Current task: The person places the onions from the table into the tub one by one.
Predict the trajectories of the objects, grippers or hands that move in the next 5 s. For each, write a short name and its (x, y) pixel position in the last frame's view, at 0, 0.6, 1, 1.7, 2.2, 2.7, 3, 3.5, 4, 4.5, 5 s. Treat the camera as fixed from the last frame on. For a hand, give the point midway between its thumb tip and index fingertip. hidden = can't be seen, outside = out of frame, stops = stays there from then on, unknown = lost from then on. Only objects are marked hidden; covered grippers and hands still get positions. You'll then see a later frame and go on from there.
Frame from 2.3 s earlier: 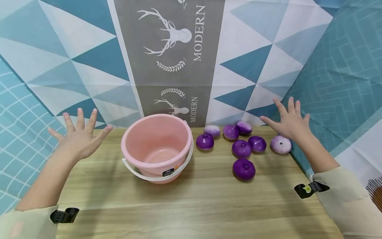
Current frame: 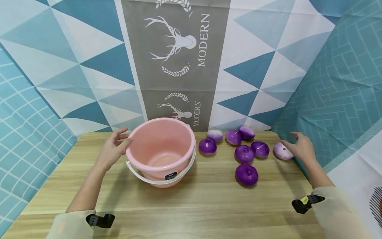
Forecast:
pale purple-white onion: (283, 151) (283, 151) (282, 150) (282, 150) (281, 150) (281, 150) (280, 149) (279, 149) (284, 143) (283, 135) (279, 130)
right hand: (286, 137) (287, 144) (286, 147) (285, 149) (283, 150) (284, 150) (282, 150) (280, 150) (286, 143) (284, 134) (279, 129)

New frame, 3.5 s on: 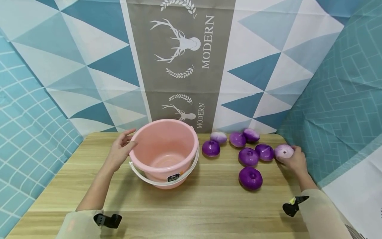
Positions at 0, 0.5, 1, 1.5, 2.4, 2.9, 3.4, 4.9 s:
pale purple-white onion: (284, 153) (290, 146) (288, 138) (284, 132) (271, 127) (261, 125) (252, 123) (224, 122)
right hand: (286, 153) (291, 146) (289, 137) (285, 131) (270, 126) (260, 125) (251, 122) (221, 121)

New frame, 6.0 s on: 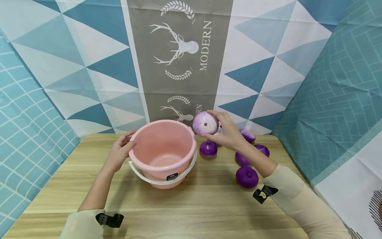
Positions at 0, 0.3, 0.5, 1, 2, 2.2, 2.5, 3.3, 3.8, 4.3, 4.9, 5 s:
pale purple-white onion: (205, 124) (202, 124) (199, 125) (193, 126) (181, 131) (179, 131) (175, 132) (168, 134) (164, 136) (163, 139) (159, 165) (159, 165)
right hand: (201, 124) (198, 125) (195, 125) (189, 126) (177, 131) (174, 131) (171, 132) (163, 134) (159, 135) (159, 139) stops

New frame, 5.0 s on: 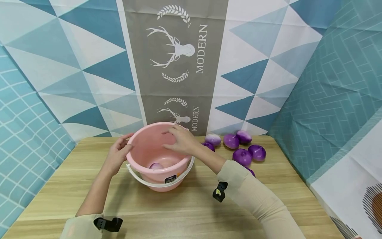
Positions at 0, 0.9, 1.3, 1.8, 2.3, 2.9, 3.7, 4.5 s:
right hand: (158, 140) (175, 132) (187, 131) (200, 132) (214, 131) (228, 131) (243, 133) (255, 138)

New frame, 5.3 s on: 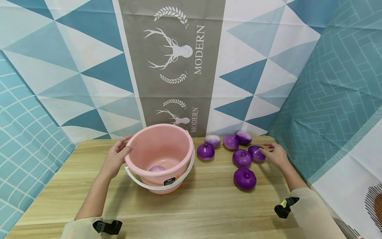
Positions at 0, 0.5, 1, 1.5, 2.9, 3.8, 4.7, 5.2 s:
dark purple onion: (257, 153) (257, 154) (257, 153) (257, 153) (266, 149) (267, 143) (261, 137) (257, 136)
right hand: (260, 147) (259, 150) (258, 152) (257, 152) (266, 148) (265, 142) (259, 136) (254, 134)

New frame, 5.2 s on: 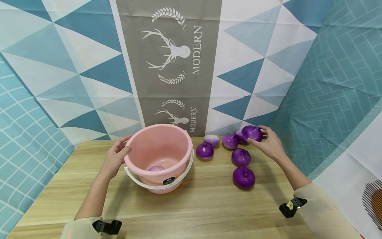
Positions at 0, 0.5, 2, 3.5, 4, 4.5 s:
dark purple onion: (252, 134) (247, 132) hidden (212, 122) (203, 124) (195, 126)

